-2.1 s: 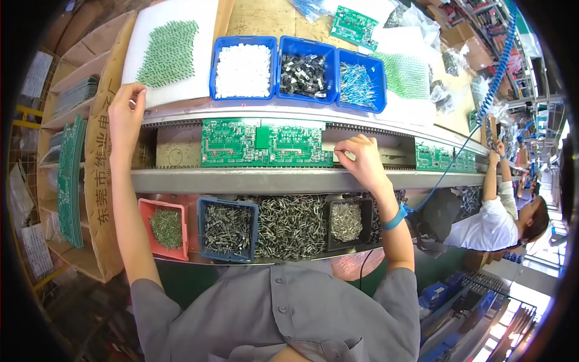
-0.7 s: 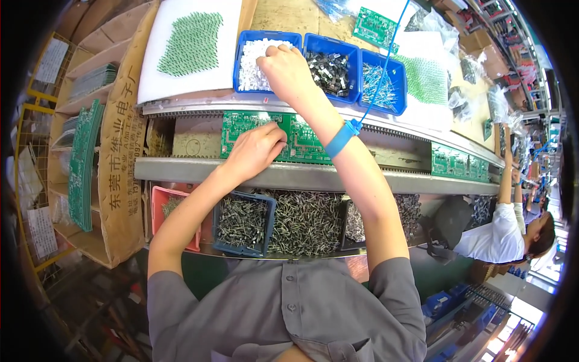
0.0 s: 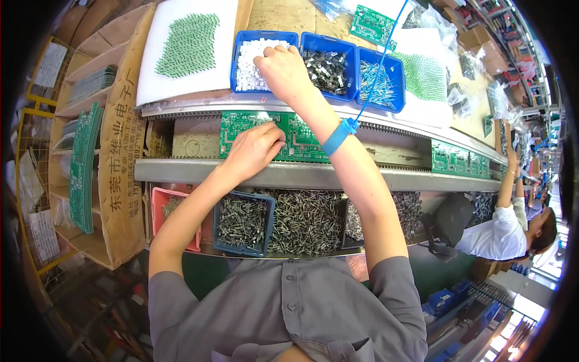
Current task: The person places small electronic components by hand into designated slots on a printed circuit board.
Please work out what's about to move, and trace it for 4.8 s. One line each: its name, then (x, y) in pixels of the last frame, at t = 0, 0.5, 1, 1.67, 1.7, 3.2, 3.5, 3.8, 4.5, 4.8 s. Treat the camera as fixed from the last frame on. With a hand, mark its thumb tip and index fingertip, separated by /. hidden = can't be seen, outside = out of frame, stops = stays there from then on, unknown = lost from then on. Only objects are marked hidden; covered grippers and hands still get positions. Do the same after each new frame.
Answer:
small white connector: hidden hidden (270, 66) (311, 125) (312, 125) (297, 123) (297, 125) (297, 126) hidden hidden
small white connector: hidden hidden hidden hidden hidden hidden (250, 83) (234, 102) (229, 123) (230, 124)
left hand: (281, 144)/(278, 140) (282, 145)/(282, 140) (287, 148)/(287, 142) (256, 78)/(256, 76) (256, 78)/(256, 76) (266, 64)/(270, 56) (247, 85)/(250, 79) (233, 105)/(235, 98) (224, 125)/(225, 120) (224, 125)/(227, 120)
right hand: (266, 67)/(263, 68) (266, 69)/(263, 71) (275, 70)/(272, 65) (314, 127)/(316, 124) (315, 126)/(317, 124) (306, 124)/(301, 120) (305, 124)/(300, 122) (304, 125)/(299, 123) (308, 130)/(298, 126) (310, 129)/(298, 125)

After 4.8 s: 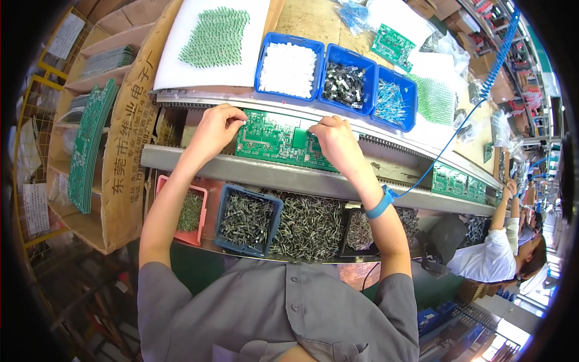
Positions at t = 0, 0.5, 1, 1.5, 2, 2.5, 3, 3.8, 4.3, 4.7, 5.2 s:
small black component: hidden hidden hidden hidden hidden hidden (347, 88) (326, 124) (318, 131) (315, 133) (314, 135)
small black component: hidden hidden hidden hidden hidden hidden hidden (299, 142) (277, 139) stops
left hand: (240, 122)/(242, 118) (242, 122)/(244, 118) (245, 121)/(247, 116) (245, 124)/(247, 119) (245, 120)/(248, 118) (245, 123)/(247, 120) (244, 124)/(247, 117) (295, 146)/(296, 141) (272, 139)/(275, 135) stops
right hand: (322, 138)/(311, 132) (319, 134)/(314, 131) (343, 93)/(336, 80) (341, 91)/(338, 88) (347, 87)/(345, 85) (351, 84)/(349, 80) (349, 88)/(347, 84) (329, 126)/(328, 121) (323, 134)/(320, 129) stops

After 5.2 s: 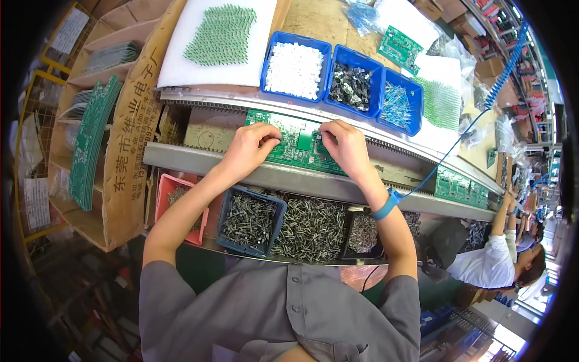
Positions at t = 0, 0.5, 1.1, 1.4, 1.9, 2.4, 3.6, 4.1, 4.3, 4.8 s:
small black component: (280, 140) (280, 141) (280, 140) (280, 140) (279, 140) (255, 115) hidden hidden hidden hidden

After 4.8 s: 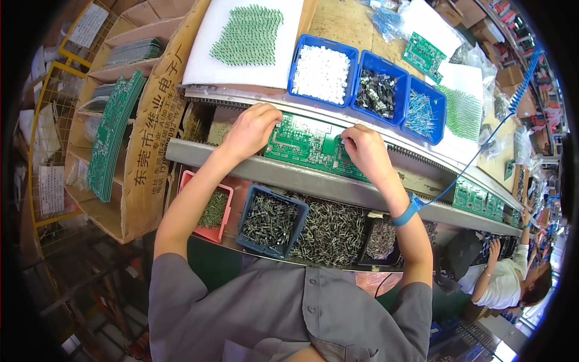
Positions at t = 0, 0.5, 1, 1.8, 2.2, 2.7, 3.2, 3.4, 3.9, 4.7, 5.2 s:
small blue capacitor: hidden hidden hidden (430, 105) (440, 102) (386, 143) (360, 157) (335, 136) (286, 105) (288, 113) (289, 113)
small blue capacitor: hidden hidden hidden hidden hidden (389, 142) (383, 143) (420, 120) (426, 107) (430, 116) (431, 120)
left hand: (274, 122)/(277, 117) (274, 123)/(277, 119) (273, 124)/(277, 118) (283, 124)/(286, 119) (288, 124)/(290, 119) (352, 145)/(353, 136) (353, 158)/(356, 152) (331, 143)/(333, 136) (277, 107)/(282, 101) (285, 114)/(285, 108) (284, 114)/(285, 109)
right hand: (348, 141)/(345, 139) (348, 140)/(345, 136) (416, 121)/(410, 113) (428, 107)/(428, 102) (440, 102)/(439, 101) (393, 136)/(391, 134) (391, 138)/(390, 136) (422, 114)/(421, 113) (426, 109)/(427, 102) (432, 117)/(429, 111) (432, 121)/(430, 115)

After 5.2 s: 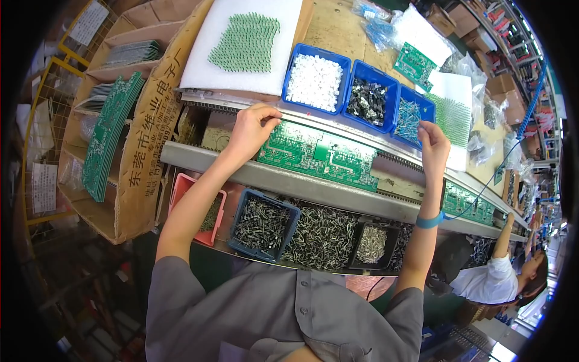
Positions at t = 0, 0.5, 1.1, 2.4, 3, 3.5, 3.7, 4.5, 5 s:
small blue capacitor: (420, 127) (418, 133) (418, 134) (341, 138) (340, 139) (339, 141) (338, 141) hidden hidden
left hand: (277, 121)/(278, 116) (276, 120)/(276, 116) (277, 121)/(276, 117) (311, 249)/(312, 245) (311, 250)/(309, 248) (313, 251)/(312, 250) (313, 251)/(312, 250) (314, 252)/(316, 249) (306, 241)/(308, 236)
right hand: (421, 128)/(419, 123) (420, 135)/(419, 130) (419, 136)/(419, 130) (346, 141)/(344, 135) (346, 141)/(344, 136) (345, 143)/(342, 140) (344, 144)/(341, 140) (368, 149)/(366, 136) (323, 254)/(324, 243)

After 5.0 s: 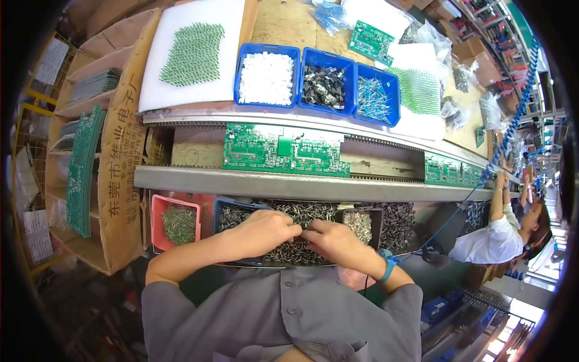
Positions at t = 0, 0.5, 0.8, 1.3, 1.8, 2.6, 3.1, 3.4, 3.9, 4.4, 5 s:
black axial diode: (299, 233) (251, 176) (239, 147) (243, 136) (242, 138) hidden hidden hidden hidden hidden hidden
black axial diode: hidden hidden hidden hidden (294, 238) (321, 149) (317, 148) (319, 148) (319, 147) hidden hidden
black axial diode: hidden hidden hidden hidden hidden hidden hidden hidden hidden (283, 207) (248, 139)
left hand: (287, 239)/(288, 234) (245, 178)/(250, 173) (233, 149)/(235, 145) (235, 145)/(242, 135) (235, 146)/(241, 136) (296, 239)/(299, 235) (299, 248)/(296, 247) (303, 248)/(299, 247) (304, 250)/(304, 247) (280, 207)/(280, 202) (240, 146)/(245, 138)
right hand: (309, 248)/(307, 238) (300, 246)/(298, 243) (298, 247)/(295, 245) (299, 245)/(294, 241) (298, 245)/(297, 239) (328, 152)/(322, 147) (323, 152)/(318, 148) (323, 152)/(321, 146) (322, 152)/(320, 146) (307, 238)/(305, 231) (310, 236)/(308, 234)

